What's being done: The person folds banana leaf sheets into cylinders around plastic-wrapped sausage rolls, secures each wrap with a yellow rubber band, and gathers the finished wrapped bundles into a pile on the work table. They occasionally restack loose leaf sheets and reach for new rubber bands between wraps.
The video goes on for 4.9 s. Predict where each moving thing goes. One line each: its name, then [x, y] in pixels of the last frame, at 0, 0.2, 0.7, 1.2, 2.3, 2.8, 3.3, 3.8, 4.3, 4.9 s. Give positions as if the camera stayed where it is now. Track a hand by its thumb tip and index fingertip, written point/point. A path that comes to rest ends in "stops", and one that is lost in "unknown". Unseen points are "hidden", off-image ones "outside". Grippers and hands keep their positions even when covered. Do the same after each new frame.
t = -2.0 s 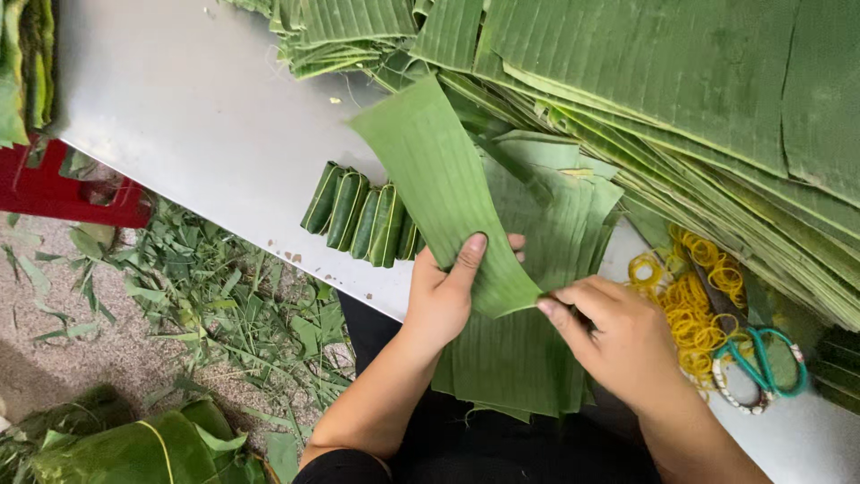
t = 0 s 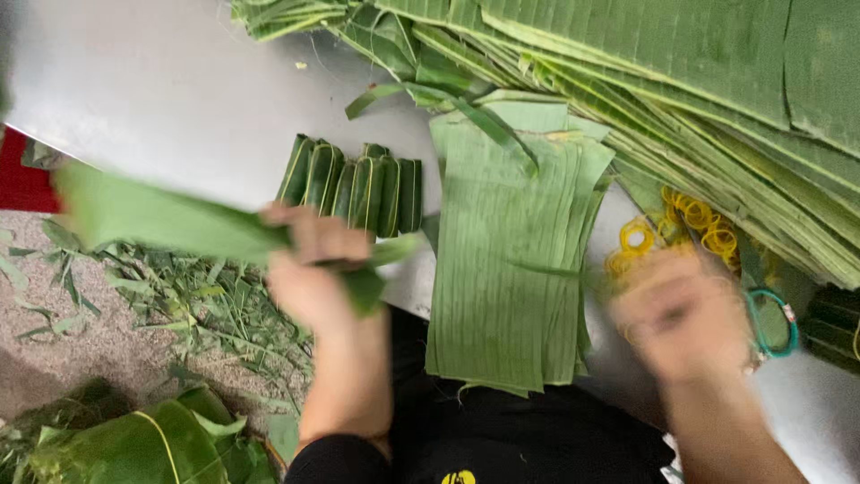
narrow pale banana leaf strip: [208, 231] [343, 192] [403, 220] [451, 229] [397, 189] [223, 216] [372, 199] [389, 203] [387, 208] [286, 171]
narrow dark banana leaf strip: hidden hidden hidden hidden [432, 191] [237, 211] [402, 198] [419, 218] [420, 219] [361, 193]
wide glossy banana leaf piece: hidden hidden hidden hidden hidden [535, 41] [425, 110] [425, 110] [462, 113] [388, 130]
large banana leaf sheet: [645, 47] [645, 47] [645, 47] [645, 47] [596, 110] [824, 70] [586, 50] [630, 19] [647, 15] [616, 24]
left hand: [306, 216]/[326, 211] [384, 219]/[407, 214] [433, 249]/[440, 216] [470, 252]/[476, 213] [428, 208]/[447, 197] [280, 220]/[305, 204] [430, 231]/[434, 199] [441, 241]/[450, 212] [434, 231]/[452, 212] [385, 172]/[389, 152]
right hand: [634, 291]/[631, 290] [799, 302]/[817, 273] [485, 179]/[487, 151] [353, 441]/[340, 423] [608, 230]/[595, 196] [706, 68]/[702, 26] [563, 156]/[569, 75] [639, 108]/[629, 59] [593, 128]/[572, 101] [607, 120]/[612, 80]

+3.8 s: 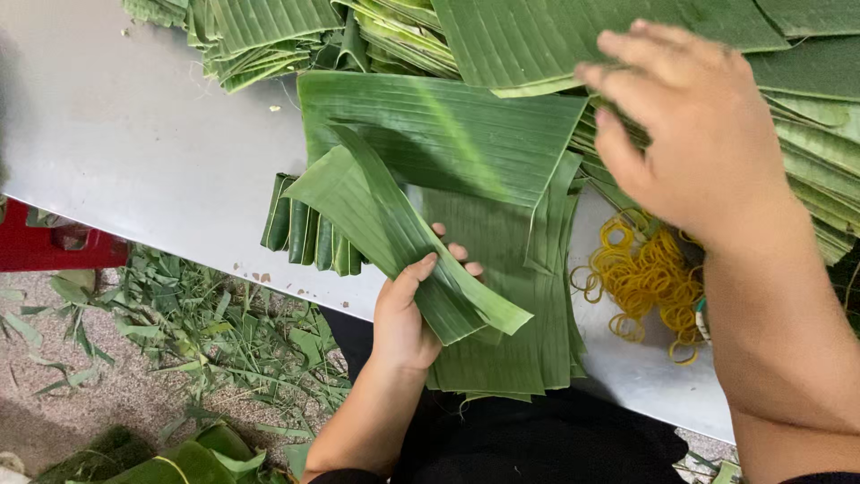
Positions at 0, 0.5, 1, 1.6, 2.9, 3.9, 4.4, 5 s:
narrow pale banana leaf strip: [376, 229] [375, 233] [271, 210] [253, 236] [370, 305] hidden hidden hidden
narrow dark banana leaf strip: [407, 239] [409, 240] [347, 223] hidden hidden hidden hidden hidden
wide glossy banana leaf piece: [443, 134] [436, 134] [366, 158] [330, 235] [379, 204] [415, 238] [410, 259] [376, 171]
large banana leaf sheet: [578, 34] [595, 27] [568, 37] hidden hidden [574, 62] stops
left hand: [430, 260]/[437, 230] [424, 251]/[440, 229] [367, 200]/[371, 178] [343, 290]/[317, 257] [368, 247]/[386, 234] [403, 258]/[401, 237] [357, 247]/[360, 225] [414, 249]/[443, 231]
right hand: [603, 113]/[586, 69] [562, 136]/[537, 113] [574, 127]/[573, 89] unknown

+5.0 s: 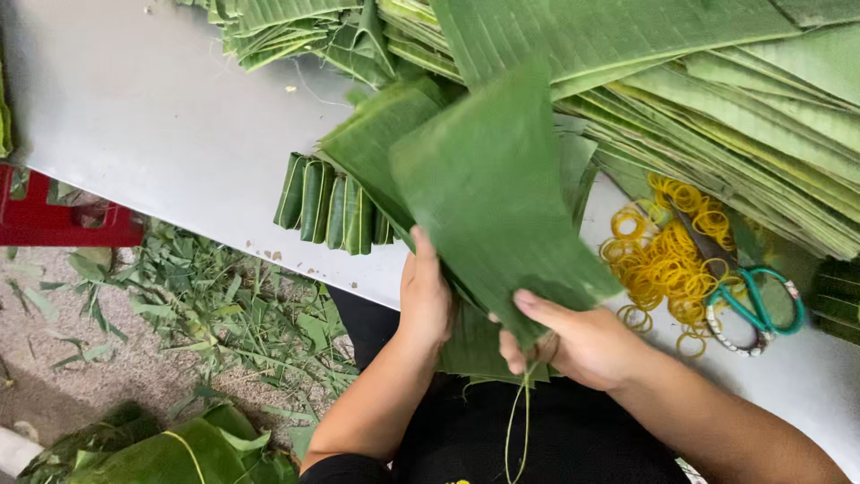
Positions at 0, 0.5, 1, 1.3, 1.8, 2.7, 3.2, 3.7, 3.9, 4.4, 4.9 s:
narrow pale banana leaf strip: hidden hidden hidden [352, 180] [498, 53] [502, 59] stops
narrow dark banana leaf strip: hidden hidden hidden [419, 224] [525, 33] [535, 38] stops
wide glossy banana leaf piece: [390, 155] [418, 199] [542, 254] [715, 221] [787, 279] [457, 267] [446, 224] [388, 254] [490, 276] stops
stack of cut banana leaf sheets: [484, 343] [484, 343] [484, 343] [484, 343] [484, 343] [484, 343] [484, 343] [484, 343] [484, 343] [493, 281] [495, 280]
teal-handled scissors: [732, 276] [732, 276] [732, 276] hidden hidden [721, 283] [791, 330] [738, 270] stops
left hand: [424, 236]/[454, 219] [397, 222]/[388, 196] [515, 289]/[514, 283] [407, 241]/[388, 208] outside [411, 284]/[403, 245] [416, 260]/[413, 237] [455, 358]/[439, 306] [501, 312]/[449, 227] [452, 325]/[444, 287] [440, 304]/[441, 260]
right hand: [526, 290]/[497, 303] [671, 363]/[645, 372] [640, 354]/[602, 301] [722, 278]/[734, 248] [740, 349]/[743, 289] [728, 324]/[752, 294] [749, 366]/[783, 332] [657, 308]/[686, 271] [582, 319]/[582, 270] [546, 328]/[551, 273] [517, 341]/[553, 255]

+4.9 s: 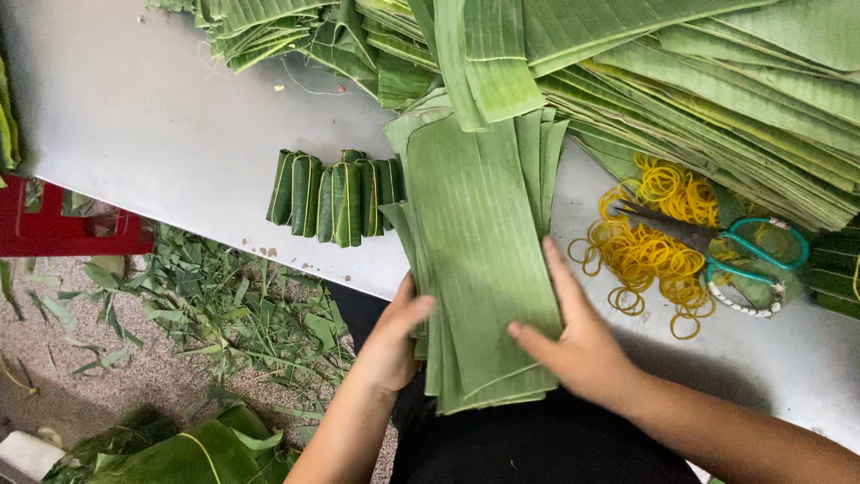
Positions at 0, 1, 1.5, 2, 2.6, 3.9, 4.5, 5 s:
stack of cut banana leaf sheets: [477, 262] [422, 245] [436, 356] [573, 219] [608, 202] [470, 295] [474, 308] [481, 313]
teal-handled scissors: [716, 243] [716, 243] [716, 243] [716, 243] hidden [623, 359] [604, 336] [593, 327]
left hand: [434, 294]/[437, 253] [406, 341]/[400, 327] [343, 424]/[365, 282] [493, 250]/[472, 170] [507, 235]/[488, 184] [438, 302]/[448, 257] [460, 311]/[464, 281] [475, 317]/[479, 288]
right hand: [514, 330]/[547, 242] [494, 320]/[490, 294] [536, 316]/[478, 235] [519, 187]/[525, 133] [559, 257]/[572, 187] [623, 420]/[634, 336] [618, 358]/[630, 330] [585, 344]/[594, 310]

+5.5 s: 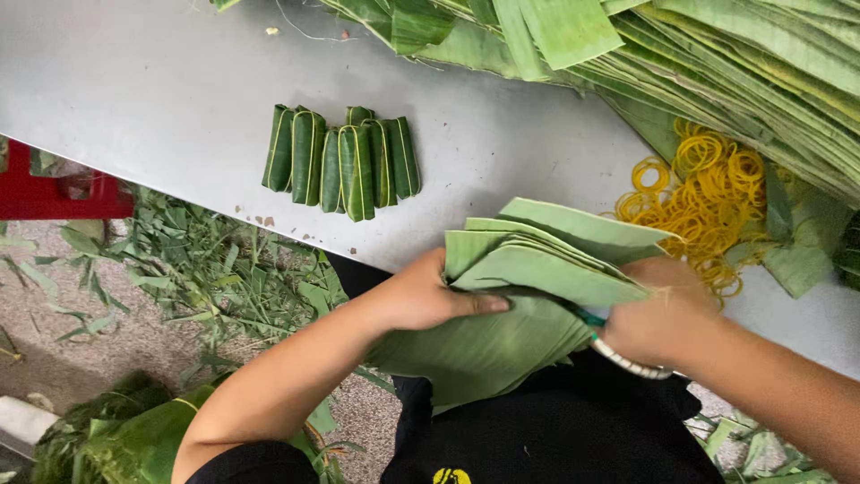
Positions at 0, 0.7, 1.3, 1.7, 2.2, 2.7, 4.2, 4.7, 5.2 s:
stack of cut banana leaf sheets: [497, 309] [466, 334] [367, 322] [324, 330] [316, 354] [524, 189] [551, 205] stops
teal-handled scissors: [589, 320] [555, 309] [773, 252] [796, 224] stops
bunch of banana leaf offcuts: hidden [539, 241] [514, 221] [490, 204] hidden hidden hidden hidden hidden
left hand: [499, 306]/[507, 264] [493, 320]/[505, 274] [330, 300]/[366, 265] [265, 290]/[301, 258] [303, 331]/[319, 305] [550, 303]/[548, 276] [86, 83]/[66, 49] unknown
right hand: [588, 319]/[594, 281] [552, 312]/[537, 265] [723, 283]/[754, 279] [479, 260]/[492, 163] [352, 417]/[332, 357] [606, 242]/[609, 191] [458, 293]/[435, 244] unknown

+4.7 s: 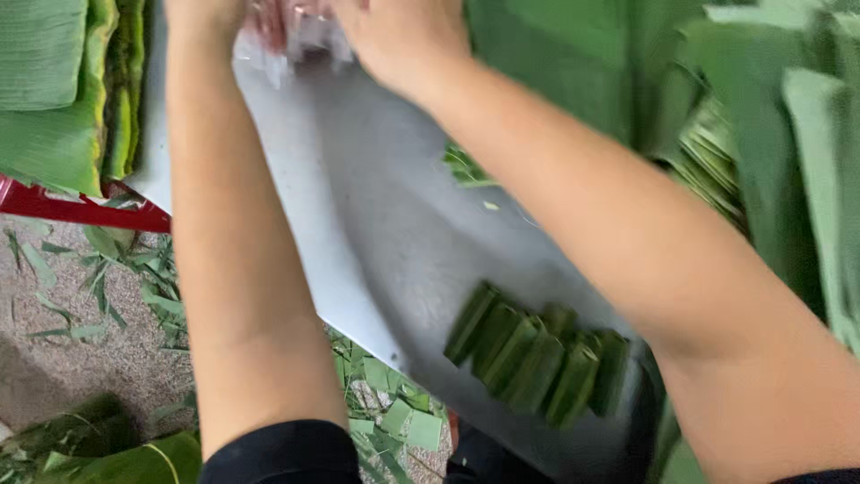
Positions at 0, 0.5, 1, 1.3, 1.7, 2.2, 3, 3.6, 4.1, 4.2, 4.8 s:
narrow pale banana leaf strip: [826, 202] [826, 202] [826, 202] [826, 202] [651, 296] [555, 323] [653, 365] [397, 246] outside outside outside
narrow dark banana leaf strip: outside outside outside outside [684, 276] [572, 304] hidden hidden hidden hidden hidden
large banana leaf sheet: outside outside outside outside outside outside [835, 273] outside outside stops
bunch of plastic-wrapped sausage rolls: hidden [285, 81] [439, 246] [452, 260] [458, 275] stops

